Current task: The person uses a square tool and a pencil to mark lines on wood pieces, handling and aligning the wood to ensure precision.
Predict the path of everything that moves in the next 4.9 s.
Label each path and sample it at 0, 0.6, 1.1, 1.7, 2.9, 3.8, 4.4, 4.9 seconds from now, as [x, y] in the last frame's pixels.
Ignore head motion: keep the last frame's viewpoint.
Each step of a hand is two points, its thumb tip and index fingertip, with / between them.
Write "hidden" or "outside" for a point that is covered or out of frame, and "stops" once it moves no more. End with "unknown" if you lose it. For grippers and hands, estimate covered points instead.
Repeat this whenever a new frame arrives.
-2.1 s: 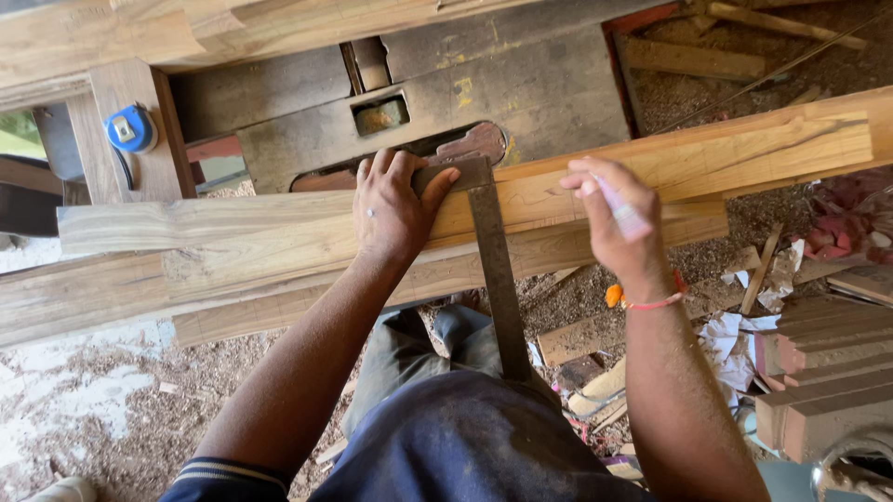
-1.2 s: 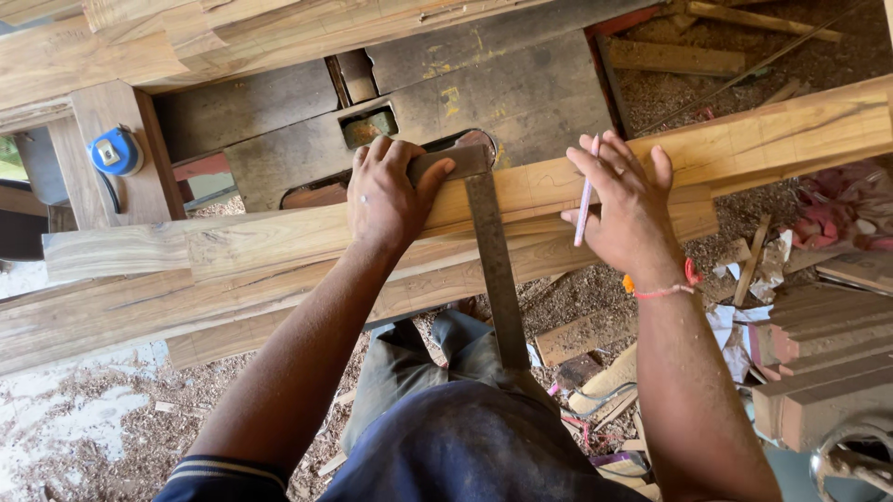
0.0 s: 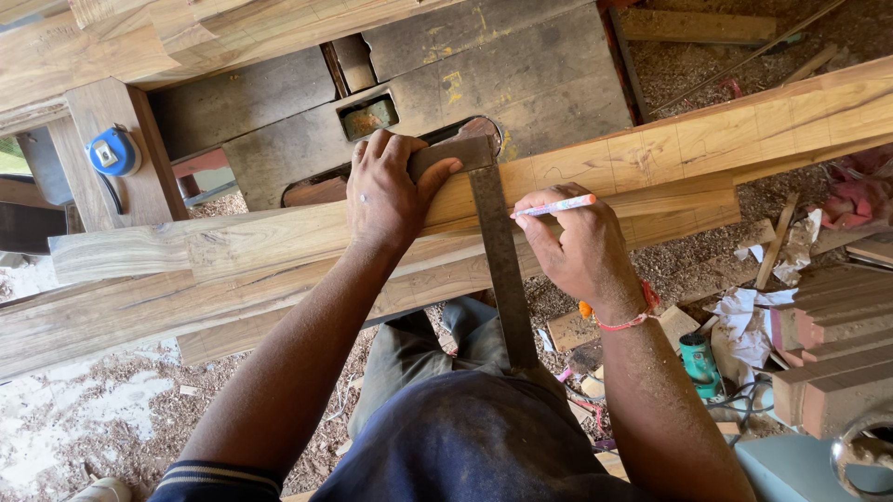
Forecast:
metal try square: [493, 218] [493, 217] [491, 217] [489, 217] [457, 226] stops
white and pink pencil: [554, 206] [533, 179] [561, 207] [524, 181] [555, 133] [526, 216] [507, 208] [530, 174]
left hand: [458, 165]/[416, 150] [457, 164]/[416, 150] [451, 157]/[411, 155] [451, 158]/[409, 154] [409, 173]/[380, 166] stops
right hand: [521, 215]/[523, 208] [506, 172]/[505, 162] [526, 213]/[521, 206] [505, 205]/[509, 197] [515, 141]/[520, 128] [494, 232]/[494, 222] [481, 225]/[484, 217] [495, 186]/[497, 184]

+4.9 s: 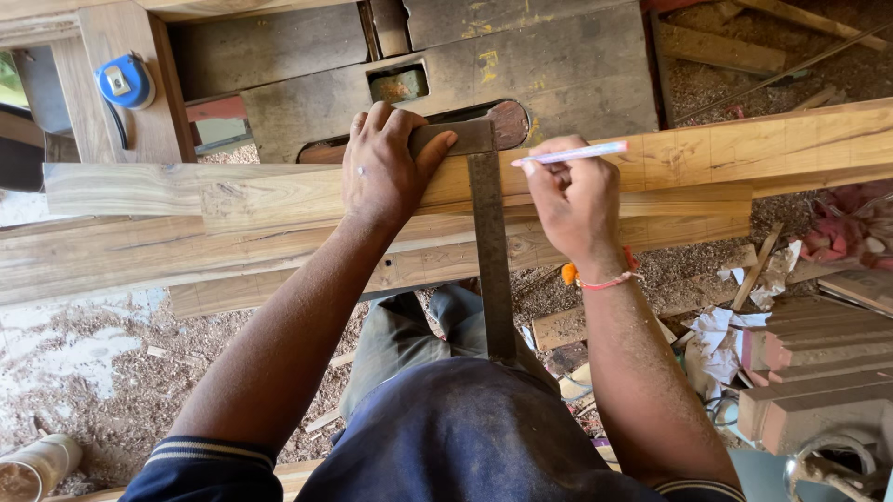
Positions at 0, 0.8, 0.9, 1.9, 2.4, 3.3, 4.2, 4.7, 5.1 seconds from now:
metal try square: [487, 201] [410, 216] [407, 217] [404, 215] [406, 215] [406, 219] [408, 217] [270, 139] [109, 104]
white and pink pencil: [569, 153] [575, 150] [566, 158] [457, 200] [432, 169] [476, 211] [563, 177] [572, 169] [566, 168]
left hand: [452, 138]/[418, 131] [360, 141]/[337, 151] [353, 135]/[330, 155] [355, 138]/[328, 155] [357, 139]/[330, 157] [358, 142]/[330, 160] [359, 143]/[333, 162] [156, 101]/[218, 134] [260, 165]/[275, 180]
right hand: [532, 162]/[534, 160] [533, 161]/[536, 160] [521, 171]/[523, 167] [427, 220]/[428, 215] [415, 195]/[413, 188] [439, 211]/[440, 204] [534, 153]/[527, 140] [536, 145]/[537, 135] [525, 145]/[526, 130]

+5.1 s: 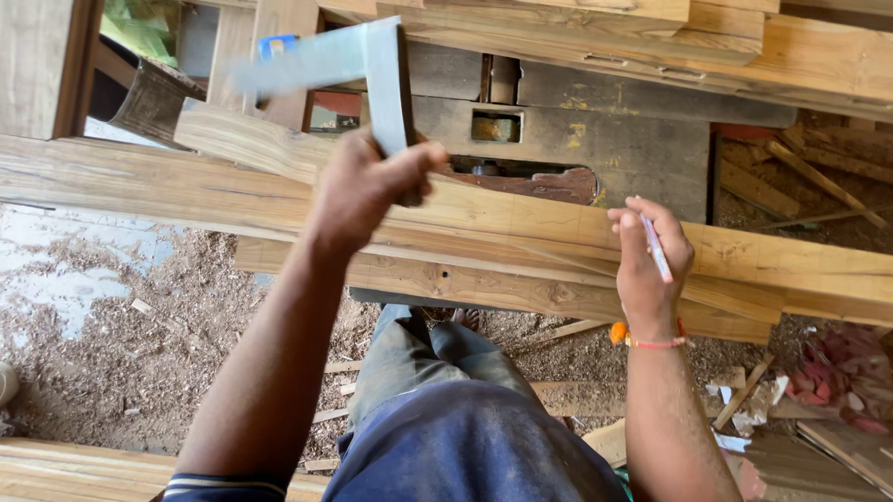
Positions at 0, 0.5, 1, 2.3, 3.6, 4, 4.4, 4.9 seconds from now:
metal try square: [349, 56] [519, 179] [503, 216] [505, 213] [508, 177] [507, 217] [509, 206] [508, 207]
white and pink pencil: [654, 244] [601, 332] [601, 301] [607, 286] [491, 196] [504, 168] [556, 184] [562, 202]
left hand: [440, 148]/[427, 165] [585, 308]/[588, 220] [580, 357]/[572, 317] [558, 292]/[558, 248] [564, 287]/[566, 262] [562, 285]/[562, 257] stops
right hand: [628, 214]/[627, 203] [546, 308]/[541, 297] [575, 313]/[573, 268] [576, 297]/[578, 262] [477, 223]/[483, 219] [484, 189]/[492, 183] [524, 186]/[522, 176] [524, 204]/[522, 193]

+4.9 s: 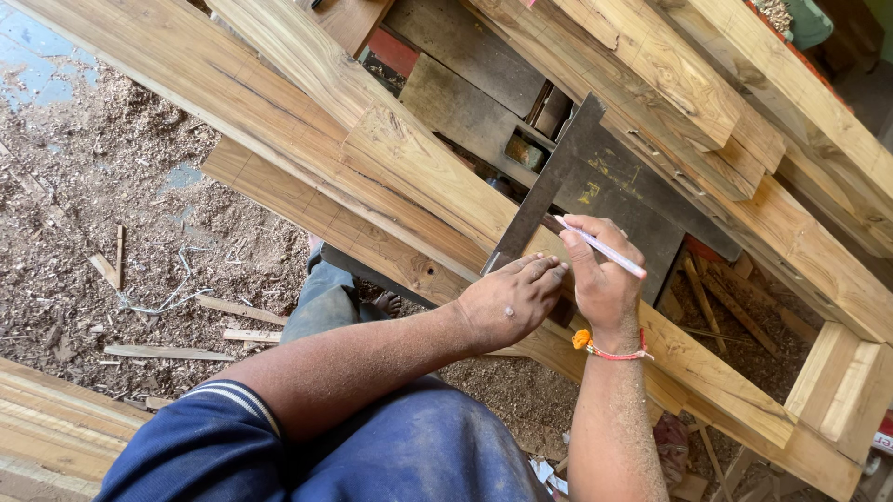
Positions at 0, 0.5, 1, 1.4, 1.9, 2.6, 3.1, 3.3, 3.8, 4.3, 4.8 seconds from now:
metal try square: [527, 219] [539, 206] [527, 222] [532, 211] [529, 208] [518, 199] [519, 197] [521, 197] [519, 199] [518, 198] [523, 191]
white and pink pencil: [601, 247] [556, 224] [560, 177] [600, 290] [581, 317] [575, 310] [577, 310] [610, 294] [549, 205] [532, 197] [526, 199]
left hand: [544, 311]/[553, 284] [533, 315]/[539, 298] [542, 310]/[549, 290] [551, 305]/[565, 269] [547, 307]/[556, 275] [543, 304]/[557, 273] [542, 303]/[558, 275] [547, 300]/[560, 267] [545, 306]/[542, 292] [541, 310]/[549, 293] [539, 311]/[542, 296]
right hand: [567, 230]/[567, 219] [521, 232]/[522, 232] [528, 189]/[537, 190] [580, 270]/[586, 255] [554, 317]/[575, 288] [547, 308]/[568, 281] [546, 308]/[570, 282] [590, 283]/[588, 262] [524, 212]/[529, 209] [508, 207]/[514, 204] [504, 209]/[511, 203]

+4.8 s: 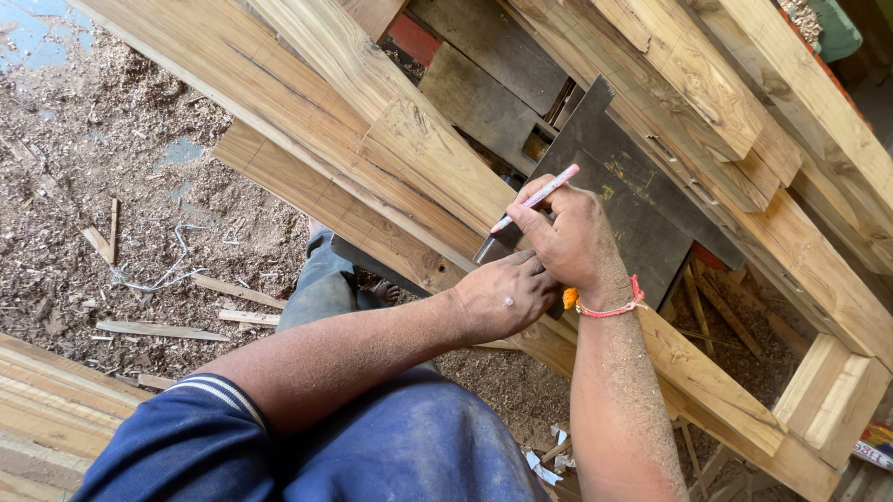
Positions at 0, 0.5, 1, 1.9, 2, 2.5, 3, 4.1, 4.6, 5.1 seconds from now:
metal try square: [529, 188] [518, 210] [518, 204] [500, 192] [470, 182] [435, 173] [430, 174] [424, 173] [414, 162] [414, 161]
white and pink pencil: [536, 198] [561, 174] [568, 182] [556, 304] [537, 294] [520, 287] [518, 289] [469, 140] [517, 244] [499, 255]
left hand: [540, 309]/[543, 294] [555, 306]/[556, 280] [552, 299]/[560, 263] [520, 297]/[530, 262] [504, 285]/[511, 249] [485, 282]/[490, 257] [483, 285]/[489, 256] [487, 268]/[487, 241] [485, 273]/[498, 242] [466, 266]/[471, 243]
right hand: [514, 206]/[520, 201] [537, 173]/[542, 179] [548, 177]/[545, 179] [524, 309]/[547, 284] [505, 300]/[527, 273] [484, 294]/[506, 270] [484, 296]/[504, 273] [453, 134]/[454, 125] [479, 278]/[507, 239] [464, 285]/[490, 254]

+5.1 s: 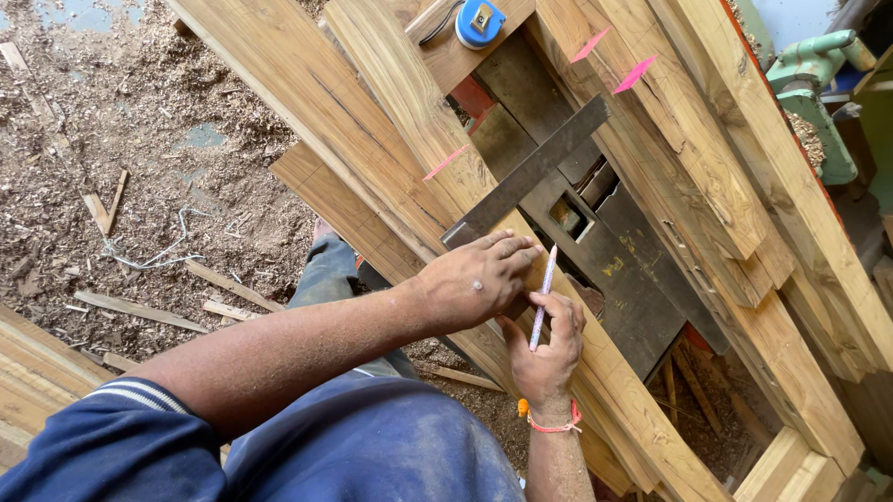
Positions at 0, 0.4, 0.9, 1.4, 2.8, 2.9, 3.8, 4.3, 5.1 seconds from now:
metal try square: [504, 198] [501, 199] [495, 211] [493, 227] [191, 74] [191, 46] [262, 30] stops
white and pink pencil: [543, 298] [540, 301] [565, 254] [541, 191] [591, 390] [584, 386] [501, 325] [545, 361] [513, 288]
left hand: [508, 301]/[516, 279] [505, 304]/[522, 282] [514, 302]/[526, 275] [514, 317]/[531, 284] [334, 156]/[325, 104] [330, 152]/[325, 105] [407, 168]/[408, 131] [430, 183]/[436, 151] [428, 236]/[488, 185]
right hand: [500, 318]/[535, 295] [495, 320]/[532, 297] [563, 255]/[548, 241] [530, 186]/[534, 186] [589, 383]/[589, 371] [581, 373]/[577, 370] [500, 313]/[500, 299] [545, 340]/[542, 332] [502, 274]/[503, 252]

